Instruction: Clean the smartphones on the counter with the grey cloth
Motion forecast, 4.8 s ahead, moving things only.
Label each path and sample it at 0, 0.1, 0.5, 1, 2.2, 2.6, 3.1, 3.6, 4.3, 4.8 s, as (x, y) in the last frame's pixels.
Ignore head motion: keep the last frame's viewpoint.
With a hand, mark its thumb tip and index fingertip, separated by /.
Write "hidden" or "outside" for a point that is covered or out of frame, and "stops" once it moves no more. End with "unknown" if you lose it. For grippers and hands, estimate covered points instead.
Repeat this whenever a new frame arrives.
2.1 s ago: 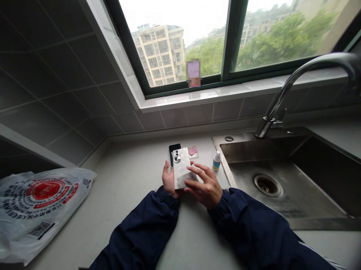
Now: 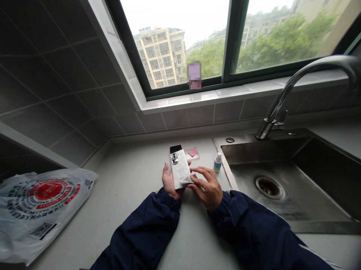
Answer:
white-backed smartphone: (181, 169) (181, 169) (182, 169) (184, 170) (184, 171) (186, 172) (182, 172) (189, 174) (188, 172) (194, 182)
grey cloth: (186, 179) (186, 179) (186, 179) (188, 181) (190, 181) (192, 182) (190, 180) (188, 181) (188, 174) (195, 165)
left hand: (168, 163)/(186, 160) (168, 163)/(187, 160) (169, 163)/(188, 160) (171, 163)/(188, 159) (173, 165)/(192, 161) (175, 166)/(191, 162) (172, 164)/(189, 160) (178, 164)/(194, 160) (177, 164)/(194, 162) (185, 167)/(196, 161)
right hand: (191, 183)/(189, 178) (190, 184)/(189, 177) (187, 187)/(190, 172) (185, 190)/(190, 172) (189, 183)/(185, 183) (190, 178)/(186, 182) (187, 184)/(184, 177) (191, 183)/(189, 168) (187, 193)/(181, 179) (190, 184)/(191, 165)

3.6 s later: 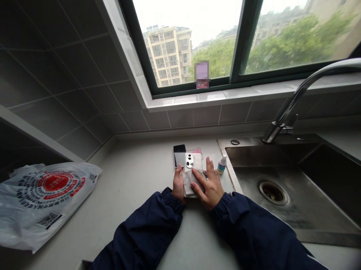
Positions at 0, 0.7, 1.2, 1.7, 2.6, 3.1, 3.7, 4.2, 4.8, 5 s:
white-backed smartphone: (193, 174) (192, 172) (198, 183) (193, 175) (194, 175) (197, 180) (192, 173) (198, 183) (193, 173) (192, 174)
grey cloth: (192, 181) (192, 174) (199, 165) (192, 173) (200, 170) (200, 166) (193, 181) (201, 166) (195, 178) (194, 179)
left hand: (182, 164)/(198, 161) (181, 163)/(198, 163) (189, 167)/(201, 162) (180, 163)/(199, 165) (182, 164)/(198, 160) (184, 165)/(201, 162) (176, 163)/(196, 162) (186, 166)/(200, 163) (177, 163)/(198, 164) (177, 163)/(197, 162)
right hand: (194, 183)/(193, 168) (190, 193)/(185, 179) (193, 184)/(195, 165) (188, 198)/(184, 179) (193, 185)/(193, 170) (193, 185)/(194, 167) (191, 194)/(184, 192) (193, 186)/(194, 167) (190, 196)/(183, 191) (193, 192)/(187, 191)

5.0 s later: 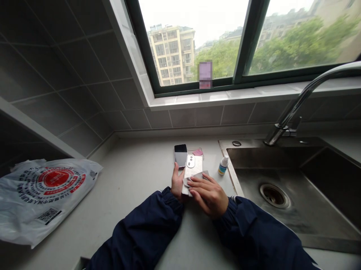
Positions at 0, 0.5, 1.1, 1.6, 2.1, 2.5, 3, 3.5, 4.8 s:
white-backed smartphone: (193, 174) (199, 181) (196, 179) (193, 174) (198, 181) (195, 178) stops
grey cloth: (195, 179) (202, 166) (197, 172) (194, 182) (202, 166) (197, 172) stops
left hand: (178, 162)/(199, 162) (184, 164)/(202, 161) (188, 167)/(199, 165) (178, 163)/(197, 163) (184, 166)/(201, 161) stops
right hand: (194, 192)/(187, 191) (194, 185)/(197, 166) (191, 191)/(189, 173) (193, 196)/(185, 192) (195, 184)/(198, 165) (193, 189)/(188, 174) stops

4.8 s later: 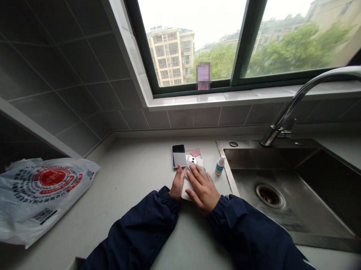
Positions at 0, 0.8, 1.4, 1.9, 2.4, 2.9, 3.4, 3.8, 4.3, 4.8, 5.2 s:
white-backed smartphone: (193, 178) (195, 184) (192, 177) (185, 172) (184, 170) (185, 172) (184, 169) (192, 164) (195, 161) (197, 163) (198, 164)
grey cloth: (195, 171) (201, 166) (194, 172) (187, 181) (188, 178) (188, 179) (192, 174) (196, 183) (201, 193) stops
left hand: (180, 164)/(197, 163) (186, 166)/(200, 163) (179, 164)/(195, 162) (169, 161)/(191, 161) (168, 161)/(188, 160) (168, 161)/(189, 161) (174, 162)/(191, 160) (176, 161)/(183, 155) (180, 162)/(182, 154) (180, 163)/(179, 156) (184, 166)/(178, 155)
right hand: (189, 189)/(187, 172) (193, 182)/(193, 164) (188, 191)/(185, 173) (182, 203)/(176, 191) (186, 197)/(179, 184) (189, 191)/(182, 187) (194, 188)/(187, 176) (197, 182)/(193, 170) (198, 175)/(197, 171) (199, 173)/(202, 172) (199, 173)/(201, 173)

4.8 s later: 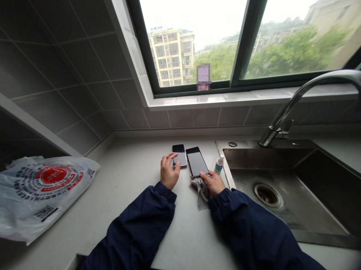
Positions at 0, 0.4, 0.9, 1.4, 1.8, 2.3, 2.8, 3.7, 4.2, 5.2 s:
white-backed smartphone: (197, 162) (197, 163) (197, 163) (197, 163) (196, 163) (196, 163) (196, 162) (192, 157) (190, 155) (196, 166)
black-screened smartphone: (179, 155) (179, 155) (179, 155) (180, 155) (180, 158) (178, 156) (171, 161) (175, 163) (173, 163) (171, 161)
grey cloth: (200, 191) (200, 191) (200, 191) (200, 191) (200, 191) (200, 192) (199, 191) (195, 184) (193, 180) (203, 194)
left hand: (179, 162)/(179, 155) (184, 165)/(178, 154) (178, 162)/(168, 153) (178, 161)/(168, 154) (178, 164)/(174, 159) (176, 166)/(174, 158) (170, 163)/(177, 158) (173, 165)/(181, 160) (172, 164)/(180, 160) (170, 162)/(176, 153)

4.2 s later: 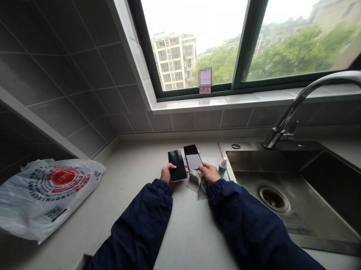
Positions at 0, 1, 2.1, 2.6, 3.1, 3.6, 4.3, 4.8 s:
white-backed smartphone: (193, 157) (200, 169) (190, 152) (189, 155) (191, 161) (195, 170) (195, 170) (195, 162)
black-screened smartphone: (177, 165) (175, 164) (174, 164) (174, 164) (174, 164) (175, 165) (177, 166) (185, 172)
grey cloth: (197, 183) (207, 197) (195, 175) (194, 176) (199, 184) (205, 198) (204, 199) (204, 185)
left hand: (176, 166)/(184, 162) (173, 164)/(179, 156) (173, 164)/(179, 157) (172, 164)/(179, 160) (173, 164)/(180, 159) (174, 165)/(182, 160) (176, 166)/(185, 165) (175, 162)/(193, 168)
right hand: (198, 162)/(197, 161) (208, 170)/(207, 169) (195, 157)/(194, 156) (194, 157)/(195, 155) (199, 165)/(200, 164) (202, 180)/(205, 176) (200, 180)/(203, 175) (202, 171)/(204, 163)

